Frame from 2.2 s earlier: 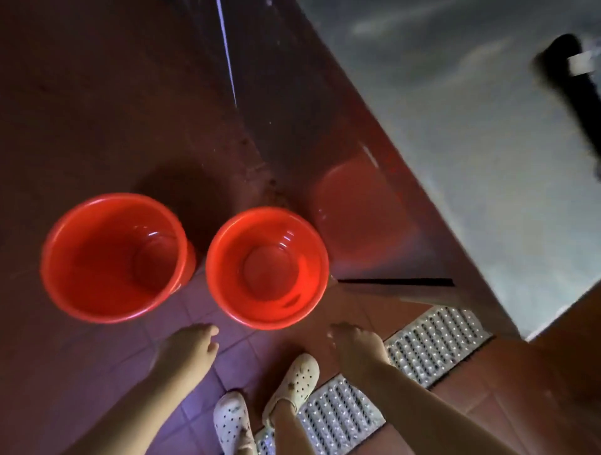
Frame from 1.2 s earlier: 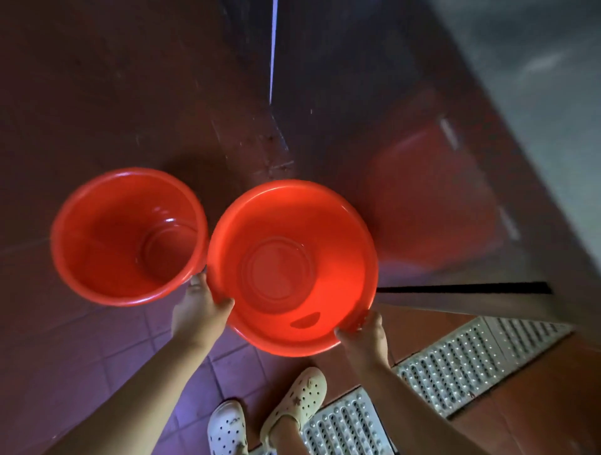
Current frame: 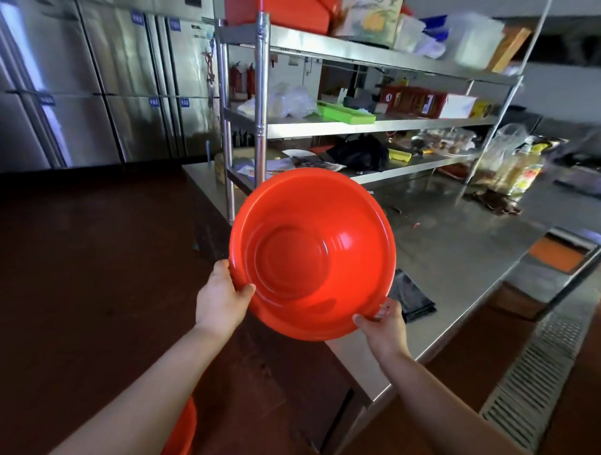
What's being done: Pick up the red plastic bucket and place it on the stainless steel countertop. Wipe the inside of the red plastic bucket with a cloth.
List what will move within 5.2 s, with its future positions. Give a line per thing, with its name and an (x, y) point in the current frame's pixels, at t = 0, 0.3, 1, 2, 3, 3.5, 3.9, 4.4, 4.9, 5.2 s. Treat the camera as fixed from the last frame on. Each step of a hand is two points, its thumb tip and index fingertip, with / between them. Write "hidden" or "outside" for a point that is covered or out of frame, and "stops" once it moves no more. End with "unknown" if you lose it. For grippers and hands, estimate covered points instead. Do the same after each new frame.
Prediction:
red plastic bucket with wire handle: (311, 254) (342, 237) (343, 220) (375, 260) (377, 252) (371, 251) (376, 252) (354, 246) (356, 249) (360, 248)
dark purple cloth with white tag: (408, 297) (408, 297) (408, 297) (412, 300) (350, 287) (348, 281) (351, 322) (335, 275) (334, 315) (339, 298)
left hand: (252, 283)/(229, 262) (304, 258)/(282, 241) (316, 243)/(300, 230) (332, 289)/(325, 283) (324, 285)/(318, 286) (324, 307)/(318, 304) (321, 302)/(317, 298) (295, 281)/(293, 270) (305, 302)/(301, 296) (312, 295)/(307, 290)
right hand: (354, 317)/(375, 302) (383, 286)/(398, 276) (383, 299)/(392, 287) (419, 285)/(431, 279) (331, 280)/(332, 265) (330, 277)/(330, 261) (335, 310)/(330, 292) (317, 267)/(317, 255) (319, 302)/(315, 284) (322, 285)/(320, 269)

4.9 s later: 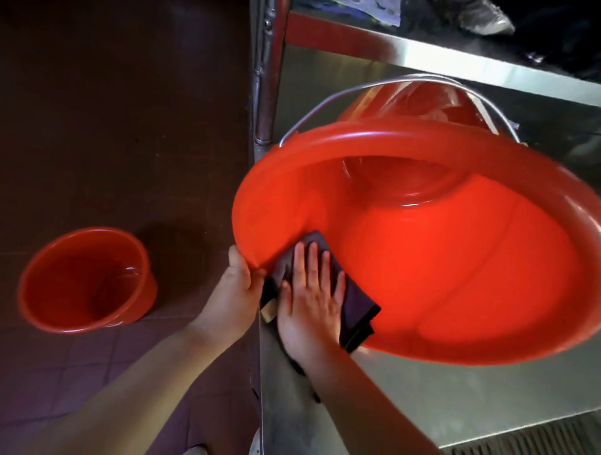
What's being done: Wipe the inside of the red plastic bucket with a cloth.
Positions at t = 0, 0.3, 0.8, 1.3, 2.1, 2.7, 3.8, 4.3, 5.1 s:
red plastic bucket with wire handle: (420, 223) (426, 227) (424, 235) (423, 241) (415, 249) (422, 242) (424, 261) (428, 275) (426, 270)
dark purple cloth with white tag: (319, 298) (347, 272) (373, 242) (346, 268) (315, 306) (367, 245) (368, 255) (321, 305) (316, 325)
left hand: (259, 270)/(257, 256) (269, 270)/(267, 254) (281, 261)/(280, 244) (262, 259)/(253, 254) (251, 294)/(255, 274) (260, 295)/(264, 282) (265, 314)/(267, 292) (257, 286)/(255, 268) (259, 292)/(258, 271)
right hand: (285, 283)/(302, 244) (319, 249)/(333, 220) (344, 217)/(358, 197) (315, 252)/(329, 220) (272, 296)/(299, 252) (331, 224)/(349, 201) (334, 233)/(351, 210) (289, 284)/(313, 244) (266, 313)/(305, 267)

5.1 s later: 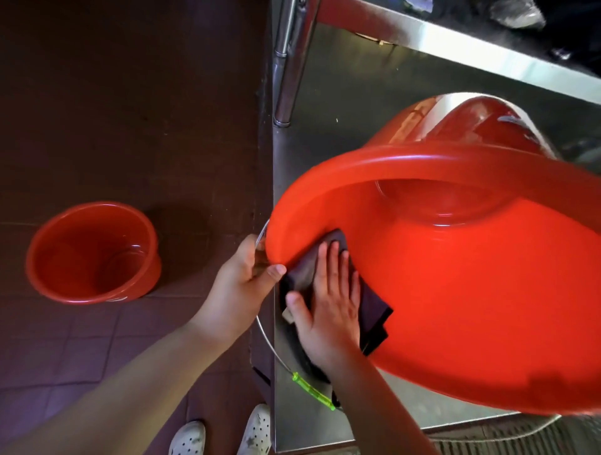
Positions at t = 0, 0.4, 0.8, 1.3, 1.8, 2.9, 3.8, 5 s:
red plastic bucket with wire handle: (449, 251) (446, 221) (439, 224) (463, 227) (449, 223) (456, 251) (442, 251) (447, 249)
dark purple cloth with white tag: (333, 302) (367, 246) (380, 239) (358, 267) (390, 231) (391, 248) (388, 244) (378, 257)
left hand: (283, 266)/(283, 246) (290, 229)/(295, 213) (283, 264)/(285, 247) (295, 239)/(294, 213) (267, 249)/(263, 224) (302, 265)/(275, 241) (293, 244)/(257, 218) (285, 260)/(278, 242)
right hand: (287, 287)/(324, 246) (331, 226)/(354, 196) (343, 215)/(368, 195) (321, 238)/(348, 212) (353, 205)/(380, 190) (354, 223)/(380, 202) (351, 222)/(375, 198) (340, 231)/(368, 208)

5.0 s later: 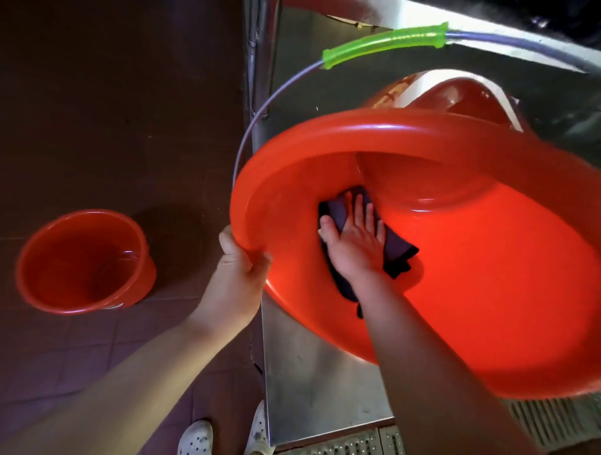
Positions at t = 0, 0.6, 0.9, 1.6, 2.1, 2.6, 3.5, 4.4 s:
red plastic bucket with wire handle: (427, 230) (436, 234) (424, 224) (435, 226) (425, 224) (420, 234) (443, 252) (493, 242)
dark purple cloth with white tag: (363, 244) (369, 240) (375, 234) (366, 240) (326, 290) (364, 244) (352, 277) (371, 292)
left hand: (266, 253)/(255, 235) (275, 231)/(260, 202) (270, 279)/(268, 264) (270, 234)/(265, 215) (261, 266)/(260, 248) (268, 206)/(263, 193) (274, 236)/(285, 209) (330, 110)/(316, 51)
right hand: (323, 219)/(351, 194) (334, 217)/(356, 191) (336, 213)/(359, 190) (334, 220)/(352, 193) (285, 275)/(313, 235) (331, 219)/(353, 195) (319, 249)/(342, 218) (331, 257)/(338, 231)

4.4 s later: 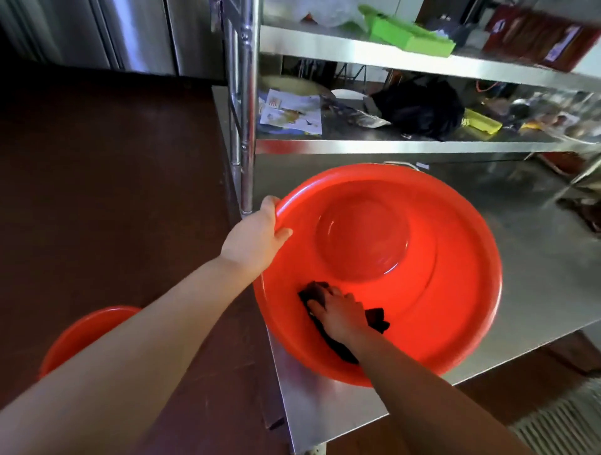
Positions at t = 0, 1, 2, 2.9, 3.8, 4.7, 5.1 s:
red plastic bucket with wire handle: (377, 272) (405, 219) (387, 223) (385, 219) (384, 229) (391, 212) (387, 220)
dark purple cloth with white tag: (340, 319) (356, 254) (344, 246) (352, 263) (362, 268) (343, 246) (338, 232)
left hand: (290, 226)/(279, 201) (319, 188)/(316, 165) (290, 205)/(288, 187) (300, 192)/(296, 177) (298, 198)/(292, 185) (300, 196)/(296, 178) (296, 190)/(293, 177)
right hand: (310, 301)/(312, 283) (342, 280)/(321, 257) (325, 262)/(308, 248) (329, 264)/(363, 244) (345, 283)/(344, 262) (323, 260)/(305, 246) (333, 229)/(313, 213)

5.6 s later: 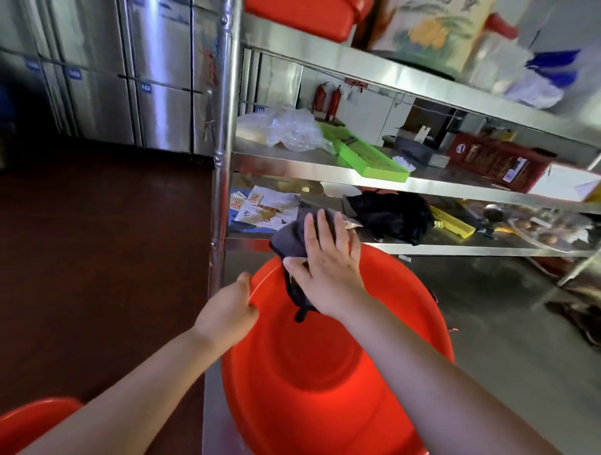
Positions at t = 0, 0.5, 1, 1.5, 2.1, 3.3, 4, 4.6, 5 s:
red plastic bucket with wire handle: (336, 356) (341, 354) (324, 354) (322, 357) (290, 351) (322, 363) (316, 355) (304, 352) (291, 347)
dark purple cloth with white tag: (302, 251) (289, 268) (342, 257) (301, 268) (338, 268) (319, 267) (342, 264) (361, 278) (379, 318)
left hand: (244, 302)/(246, 292) (250, 305)/(254, 292) (236, 317)/(238, 310) (282, 279)/(280, 277) (218, 301)/(216, 293) (276, 284)/(285, 274) (262, 287)/(263, 271) (248, 281)/(259, 263) (239, 274)/(241, 263)
right hand: (288, 257)/(309, 214) (296, 270)/(291, 244) (348, 273)/(358, 240) (320, 289)/(314, 250) (338, 274)/(355, 247) (334, 279)/(331, 244) (351, 272)/(355, 240) (363, 292)/(383, 260) (378, 325)/(407, 305)

